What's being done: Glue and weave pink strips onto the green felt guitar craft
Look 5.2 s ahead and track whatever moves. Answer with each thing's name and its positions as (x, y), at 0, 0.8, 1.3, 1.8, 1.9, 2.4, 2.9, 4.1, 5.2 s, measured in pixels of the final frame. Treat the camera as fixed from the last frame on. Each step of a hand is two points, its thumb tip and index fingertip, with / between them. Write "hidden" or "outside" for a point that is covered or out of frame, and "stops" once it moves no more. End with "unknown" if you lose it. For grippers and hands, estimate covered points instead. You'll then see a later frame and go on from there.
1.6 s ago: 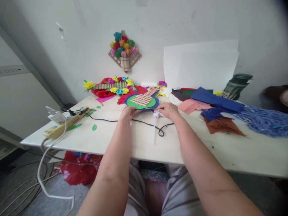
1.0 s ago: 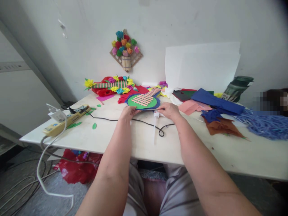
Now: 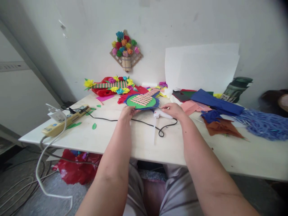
green and blue felt guitar craft: (144, 100) (149, 102) (149, 102) (150, 100) (150, 101) (151, 100) stops
thin wooden stick: (160, 108) (160, 102) (158, 100) hidden hidden hidden hidden hidden hidden
left hand: (136, 107)/(136, 104) (138, 103)/(141, 105) (140, 105)/(143, 108) (144, 106)/(148, 109) (144, 106)/(148, 109) (145, 108)/(149, 109) stops
right hand: (162, 110)/(160, 109) (158, 103)/(157, 102) (159, 104)/(160, 101) (147, 110)/(151, 105) (148, 110)/(150, 106) (149, 110)/(150, 107) (151, 109)/(151, 107) (155, 109)/(153, 105) (155, 108)/(153, 105)

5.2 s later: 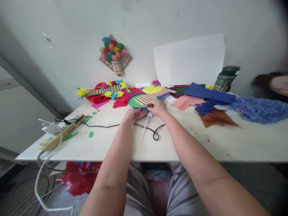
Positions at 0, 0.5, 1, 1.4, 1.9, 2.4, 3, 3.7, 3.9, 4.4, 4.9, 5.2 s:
green and blue felt guitar craft: (145, 100) (142, 101) (142, 101) (141, 102) (141, 102) (141, 101) (140, 101) stops
left hand: (141, 110)/(143, 109) (136, 110)/(138, 108) (135, 111)/(137, 107) (135, 111)/(138, 108) (135, 111)/(138, 108) (135, 111)/(137, 108) stops
right hand: (149, 108)/(147, 106) (151, 106)/(152, 104) (155, 112)/(156, 112) (153, 111)/(155, 111) (152, 110)/(155, 111) (151, 109)/(154, 108) (151, 110)/(154, 110) (150, 109)/(151, 106) (150, 110)/(152, 109) stops

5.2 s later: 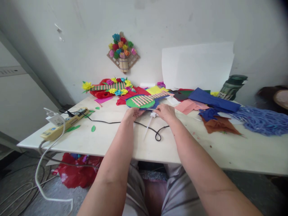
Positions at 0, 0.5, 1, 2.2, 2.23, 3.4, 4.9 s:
thin wooden stick: (148, 109) (149, 109) (148, 109) (151, 109) (151, 109) (148, 108) (159, 108)
right hand: (154, 110)/(156, 110) (155, 110)/(156, 110) (154, 110)/(156, 110) (155, 110)/(157, 110) (155, 110)/(157, 110) (153, 109)/(155, 110) (161, 110)/(163, 111)

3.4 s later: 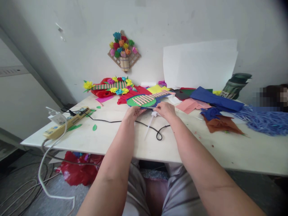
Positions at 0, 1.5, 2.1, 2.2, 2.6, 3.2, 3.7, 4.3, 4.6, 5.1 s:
thin wooden stick: (149, 107) (160, 107) (150, 107) (149, 108) (150, 108) (151, 108) (149, 107) (149, 108) (149, 108) (154, 108)
right hand: (154, 109)/(156, 109) (162, 109)/(164, 110) (154, 109)/(155, 109) (153, 109)/(155, 109) (153, 108)/(155, 109) (155, 109)/(157, 109) (153, 109)/(155, 109) (152, 109)/(154, 106) (152, 108)/(155, 109) (158, 109)/(160, 110)

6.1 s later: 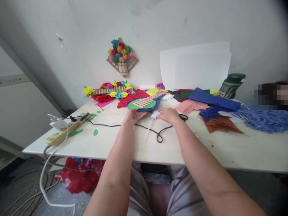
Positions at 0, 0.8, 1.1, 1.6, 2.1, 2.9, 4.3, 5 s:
white hot glue gun: (156, 115) (159, 108) (161, 106) (156, 108) stops

